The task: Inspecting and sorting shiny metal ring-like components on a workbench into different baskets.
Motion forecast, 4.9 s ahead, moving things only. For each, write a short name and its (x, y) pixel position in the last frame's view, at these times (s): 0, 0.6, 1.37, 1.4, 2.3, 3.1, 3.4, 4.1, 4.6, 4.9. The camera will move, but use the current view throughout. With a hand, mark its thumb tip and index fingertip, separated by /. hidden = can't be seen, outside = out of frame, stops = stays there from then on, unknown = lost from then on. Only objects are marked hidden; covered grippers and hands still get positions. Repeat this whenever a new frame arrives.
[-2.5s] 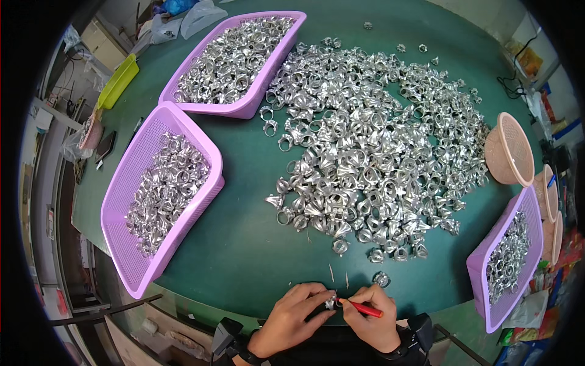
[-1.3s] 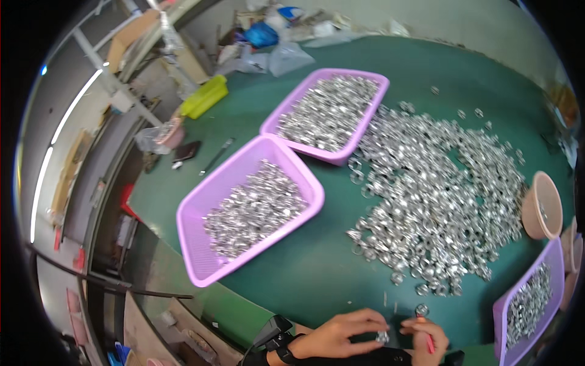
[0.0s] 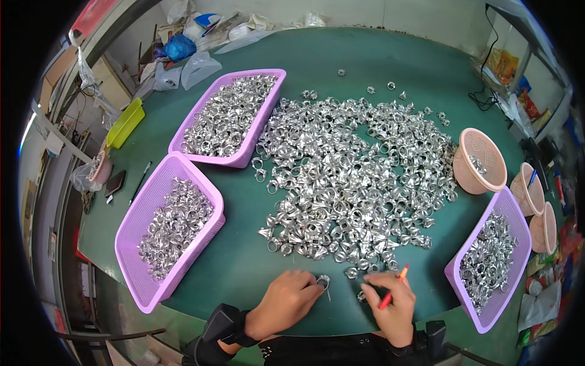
red pencil: (394, 287) (371, 303) (373, 307) (373, 306) (376, 306) (342, 318) (339, 317) (344, 316) (337, 324) (342, 311)
shiny metal ring: (323, 281) (313, 291) (321, 313) (321, 313) (323, 314) hidden hidden (294, 315) stops
shiny metal ring: (363, 296) (337, 296) (344, 316) (343, 316) (345, 314) (315, 306) (316, 307) (312, 308) (313, 309) (315, 312)
left hand: (320, 295)/(317, 290) (315, 302)/(314, 283) (323, 326)/(317, 303) (323, 325)/(317, 302) (324, 325)/(321, 300) (312, 317)/(311, 298) (312, 318)/(312, 298) (311, 320)/(309, 301) (309, 319)/(308, 302) (312, 324)/(310, 307)
right hand: (361, 290)/(373, 280) (337, 310)/(353, 302) (337, 328)/(350, 305) (338, 328)/(350, 304) (344, 324)/(353, 307) (327, 314)/(332, 310) (323, 312)/(332, 310) (327, 315)/(333, 308) (321, 318)/(327, 315) (324, 315)/(330, 300)

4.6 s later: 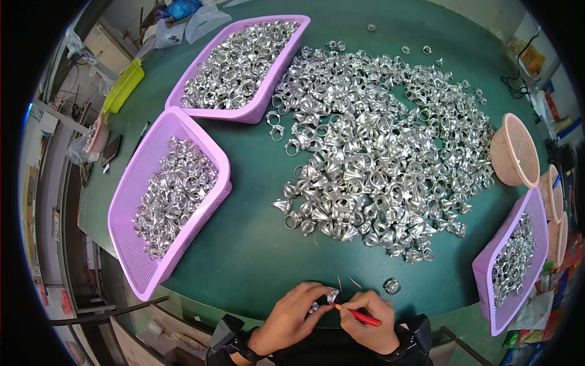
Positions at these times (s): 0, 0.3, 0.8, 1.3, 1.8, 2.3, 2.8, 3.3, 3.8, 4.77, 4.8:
red pencil: (359, 316) (366, 302) (374, 309) (417, 306) (436, 293) (422, 300) (420, 309) (421, 312) (421, 312) (411, 306) (411, 306)
shiny metal ring: (314, 307) (314, 311) (316, 313) (328, 311) (339, 308) (350, 305) (371, 313) (369, 319) (372, 310) stops
shiny metal ring: (333, 296) (335, 301) (347, 310) (317, 323) (145, 227) hidden hidden hidden hidden hidden hidden
shiny metal ring: (391, 285) (391, 285) (391, 285) (391, 285) (391, 285) (396, 295) (390, 312) (389, 319) (389, 318) (401, 294) (401, 294)
left hand: (328, 308)/(328, 290) (331, 314)/(331, 297) (336, 323)/(336, 305) (307, 335)/(314, 327) (161, 226)/(148, 197) (356, 320)/(357, 295) (372, 325)/(374, 297) (369, 323)/(370, 302) (367, 321)/(375, 298) stops
right hand: (341, 308)/(349, 305) (346, 306)/(354, 289) (343, 322)/(360, 300) (403, 305)/(399, 297) (430, 284)/(424, 284) (385, 307)/(406, 299) (378, 328)/(405, 307) (378, 326)/(404, 311) (376, 326)/(404, 311) (369, 324)/(392, 306) (369, 324)/(392, 305)

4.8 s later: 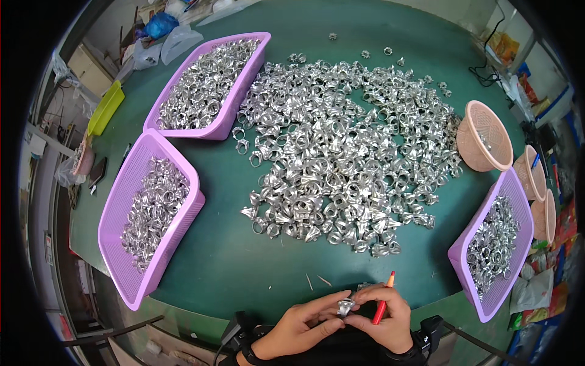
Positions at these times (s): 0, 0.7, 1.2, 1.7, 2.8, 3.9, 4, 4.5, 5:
red pencil: (384, 299) (349, 312) (348, 309) (361, 307) (413, 268) (386, 296) stops
shiny metal ring: (346, 307) (317, 299) (316, 299) (330, 304) hidden hidden hidden hidden hidden
shiny metal ring: (363, 287) (363, 287) (363, 287) (363, 287) (363, 287) (356, 314) (357, 311) (352, 315) (351, 312)
left hand: (339, 320)/(346, 291) (316, 309)/(316, 290) (315, 309)/(315, 290) (329, 320)/(325, 289) (271, 235)/(264, 234) (348, 316)/(354, 300) (348, 312)/(354, 298) (348, 315)/(350, 301) (345, 313)/(348, 297)
right hand: (345, 320)/(363, 300) (332, 305)/(340, 302) (330, 305)/(339, 299) (337, 318)/(347, 299) (375, 280)/(387, 273) (364, 319)/(367, 302) (360, 321)/(365, 302) stops

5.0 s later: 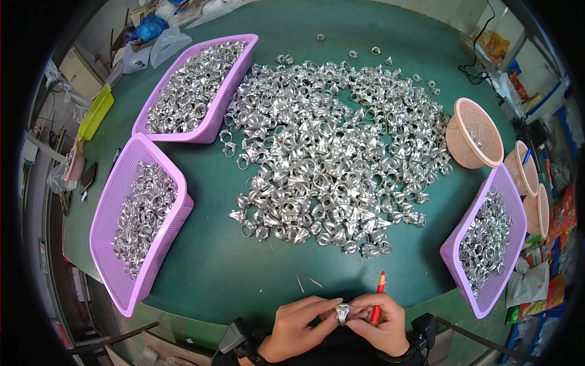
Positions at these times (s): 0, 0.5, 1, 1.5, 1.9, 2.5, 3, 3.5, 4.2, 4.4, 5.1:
red pencil: (378, 298) (378, 298) (380, 284) (354, 308) (365, 294) (369, 303) (416, 276) (374, 282) (385, 307) (372, 291) (378, 300)
shiny metal ring: (343, 314) (344, 313) (326, 295) (326, 297) (326, 299) (334, 304) (150, 281) hidden hidden hidden hidden
shiny metal ring: hidden hidden hidden hidden hidden hidden hidden hidden (302, 290) (303, 291) (323, 313)
shiny metal ring: hidden hidden hidden hidden hidden hidden hidden (331, 277) (337, 296) (338, 295) (340, 312)
left hand: (337, 314)/(339, 299) (333, 312)/(337, 299) (320, 298)/(321, 286) unknown
right hand: (350, 322)/(358, 303) (345, 327)/(355, 303) (385, 296)/(372, 279) (338, 301)/(352, 303) (341, 302)/(348, 287) (336, 316)/(351, 299) (406, 273)/(402, 259) (345, 286)/(349, 277) (344, 317)/(353, 311) (332, 301)/(353, 290) (336, 324)/(357, 301)

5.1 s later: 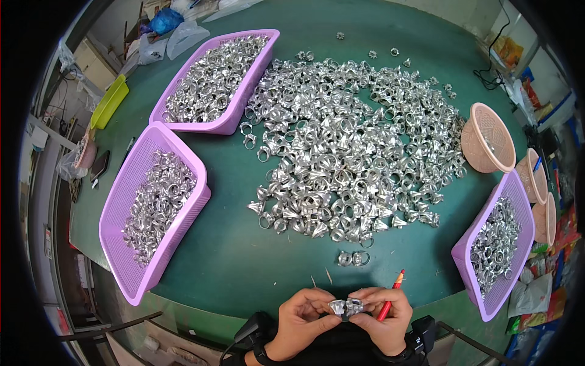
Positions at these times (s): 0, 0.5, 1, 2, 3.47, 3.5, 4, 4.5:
red pencil: (391, 296) (390, 301) (387, 298) (394, 294) (401, 289) (402, 288) (387, 262) (398, 270)
shiny metal ring: (360, 258) (360, 258) (360, 258) (360, 258) (360, 258) (360, 258) (355, 258) (366, 274)
left hand: (336, 320)/(331, 297) (333, 319)/(328, 298) (334, 322)/(332, 300) (333, 323)/(331, 296) (146, 66)/(165, 76) (154, 64)/(170, 72) (298, 254)/(301, 241) (334, 254)/(333, 246)
right hand: (349, 319)/(371, 296) (346, 324)/(364, 302) (348, 324)/(363, 296) (353, 319)/(363, 299) (379, 296)/(388, 300) (380, 297)/(388, 301) (364, 270)/(372, 265) (367, 283)/(378, 271)

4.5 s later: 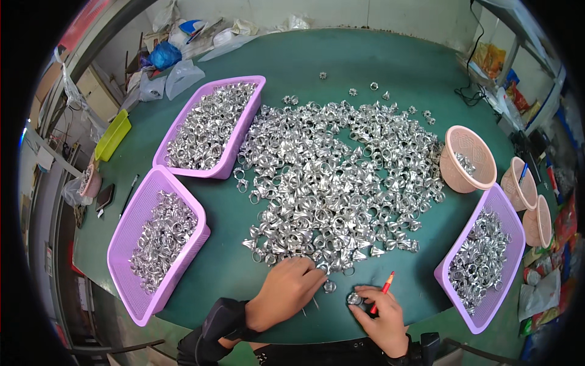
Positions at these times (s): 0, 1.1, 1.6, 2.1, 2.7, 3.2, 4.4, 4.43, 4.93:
red pencil: (382, 294) (376, 309) (382, 311) (386, 309) (384, 308) (388, 309) (389, 310) (389, 310) (381, 329)
shiny metal ring: (354, 299) (346, 323) (347, 324) (348, 323) (349, 325) (348, 326) (349, 331) (350, 331) (337, 346)
shiny metal ring: (323, 268) (327, 322) (330, 323) (330, 325) (330, 323) (330, 326) (330, 331) (330, 331) (322, 341)
left hand: (321, 282)/(319, 275) (325, 329)/(318, 314) (329, 336)/(321, 315) (331, 334)/(325, 316) (332, 335)/(325, 312) (328, 336)/(327, 313) (327, 341)/(328, 315) (327, 341)/(329, 315) (328, 343)/(340, 330)
right hand: (354, 307)/(362, 296) (337, 337)/(356, 314) (338, 338)/(355, 318) (343, 335)/(356, 318) (343, 338)/(356, 316) (343, 338)/(356, 323) (348, 341)/(363, 319) (348, 342)/(363, 320) (344, 349)/(347, 347)

